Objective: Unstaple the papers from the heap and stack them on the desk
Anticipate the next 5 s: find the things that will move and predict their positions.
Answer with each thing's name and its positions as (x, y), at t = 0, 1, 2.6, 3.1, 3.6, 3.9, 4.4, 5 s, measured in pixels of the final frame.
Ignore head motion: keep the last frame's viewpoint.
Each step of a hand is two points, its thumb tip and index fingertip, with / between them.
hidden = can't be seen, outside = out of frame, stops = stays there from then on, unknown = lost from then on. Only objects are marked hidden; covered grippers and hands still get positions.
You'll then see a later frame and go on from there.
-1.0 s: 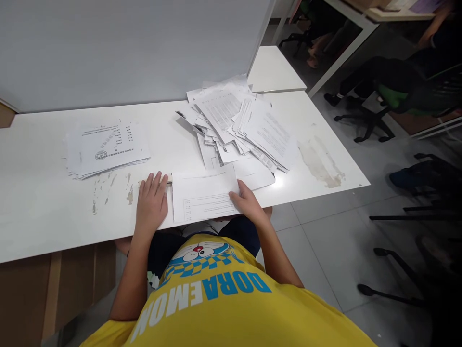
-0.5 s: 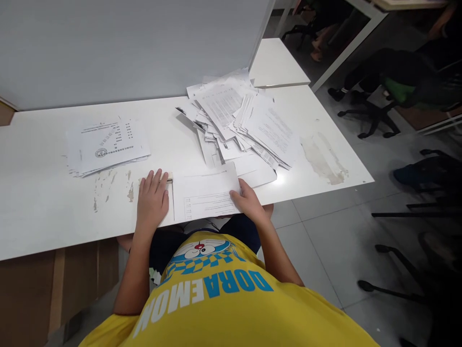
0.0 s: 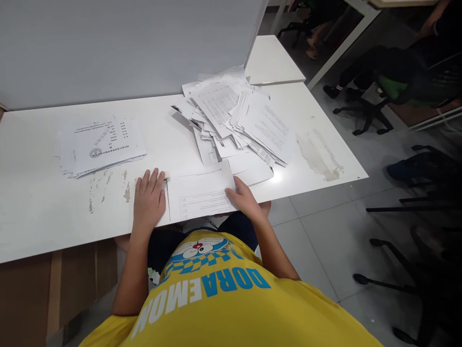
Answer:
paper set with printed table: (202, 194) (228, 180) (104, 155) stops
printed paper set: hidden hidden (263, 128) (236, 156) (215, 167) (214, 173) (205, 176) (206, 197)
printed paper sheet: hidden hidden hidden (235, 151) (257, 138) (299, 105) (260, 127) (260, 127)
left hand: (163, 191)/(165, 171) (160, 198)/(157, 177) unknown
right hand: (227, 189)/(223, 178) (256, 182)/(250, 170) (260, 139)/(256, 146) (244, 172)/(236, 167) (291, 151)/(286, 136) (312, 131)/(307, 111) (248, 157)/(249, 142) (232, 180)/(236, 164)

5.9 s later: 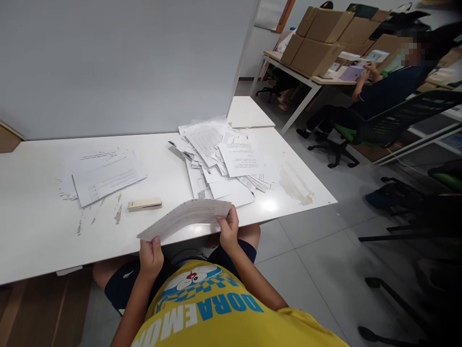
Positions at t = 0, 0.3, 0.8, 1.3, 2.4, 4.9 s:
printed paper set: (188, 216) (185, 227) (195, 213) (194, 215) (165, 164) (107, 167)
left hand: (156, 238)/(152, 231) (152, 242)/(150, 239) (146, 219)/(153, 203) (150, 215)/(160, 197) (136, 212)/(122, 195) unknown
right hand: (219, 216)/(220, 215) (218, 224)/(216, 223) (220, 214)/(219, 211) (219, 213)/(215, 208) (198, 169)/(195, 162) (259, 177)/(271, 177)

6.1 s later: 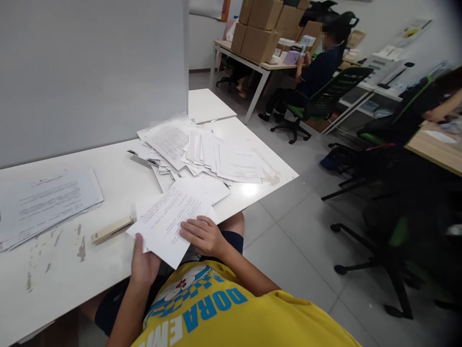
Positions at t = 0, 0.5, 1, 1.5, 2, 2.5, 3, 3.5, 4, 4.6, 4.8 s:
printed paper set: (173, 220) (172, 216) (174, 214) (171, 231) (171, 220) (165, 230) (169, 232) (172, 232) (171, 233) (168, 232) (163, 233)
left hand: (142, 229)/(156, 218) (144, 236)/(154, 223) (156, 227)/(158, 225) (152, 249)/(154, 232) (137, 244)/(120, 225) (128, 246)/(124, 224) (126, 246)/(122, 222) (127, 245)/(119, 221) (127, 244)/(120, 220) (123, 245)/(123, 221) (122, 247)/(122, 223)
right hand: (189, 240)/(177, 237) (180, 242)/(169, 230) (188, 232)/(182, 219) (209, 212)/(210, 209) (201, 222)/(201, 215) (196, 224)/(193, 215) (200, 227)/(195, 218) (202, 227)/(197, 218) (200, 227)/(193, 216) (196, 224)/(190, 215) (196, 223)/(189, 212)

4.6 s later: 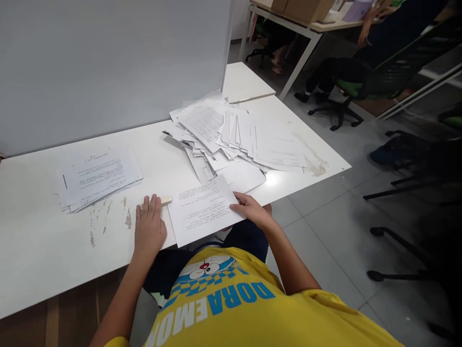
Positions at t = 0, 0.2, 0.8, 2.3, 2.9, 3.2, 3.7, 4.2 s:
printed paper set: (204, 210) (203, 210) (90, 173) (124, 163) stops
printed paper set: hidden hidden hidden (276, 146) (257, 189) (217, 186) (198, 198) (200, 198)
printed paper set: hidden hidden hidden hidden (291, 170) (280, 170) (287, 167) (302, 164)
left hand: (160, 218)/(159, 196) (159, 219)/(158, 197) (136, 222)/(102, 213) unknown
right hand: (229, 206)/(221, 197) (230, 204)/(222, 193) (121, 175)/(126, 168) (277, 161)/(273, 161) (247, 213)/(246, 215) (275, 183)/(283, 173) (307, 178)/(319, 173) (330, 166)/(339, 163)

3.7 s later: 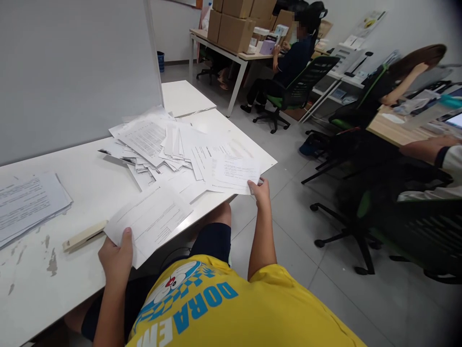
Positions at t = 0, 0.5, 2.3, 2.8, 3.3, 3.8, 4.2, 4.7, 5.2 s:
beige stapler: (86, 235) (86, 235) (86, 235) (86, 235) (86, 235) (95, 242) stops
printed paper set: (149, 221) (153, 220) (159, 229) (165, 222) (154, 218) (163, 226) (161, 228) (159, 229) (160, 225)
printed paper set: (232, 174) (242, 170) (240, 179) stops
right hand: (249, 181)/(257, 175) (261, 169)/(267, 165) (195, 209)/(195, 197) (188, 214)/(192, 198) (183, 214)/(184, 209) (188, 218)/(186, 210) (185, 219)/(184, 212) (183, 218)/(182, 214) (185, 215)/(184, 212)

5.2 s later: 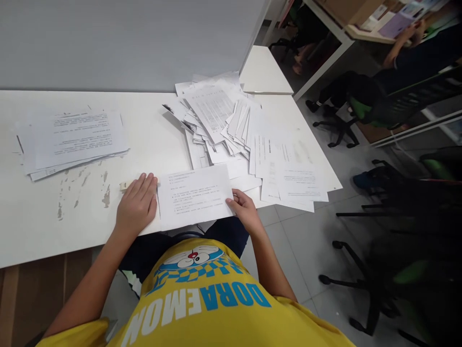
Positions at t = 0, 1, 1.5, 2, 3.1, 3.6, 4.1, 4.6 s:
printed paper set: (196, 196) (74, 148) stops
printed paper set: (297, 184) (294, 179) (294, 179) (300, 186) (229, 187) (218, 192) (214, 194) (199, 201)
right hand: (227, 198)/(223, 193) (308, 184)/(325, 186) (314, 192)/(309, 196) (315, 203)/(320, 202) unknown

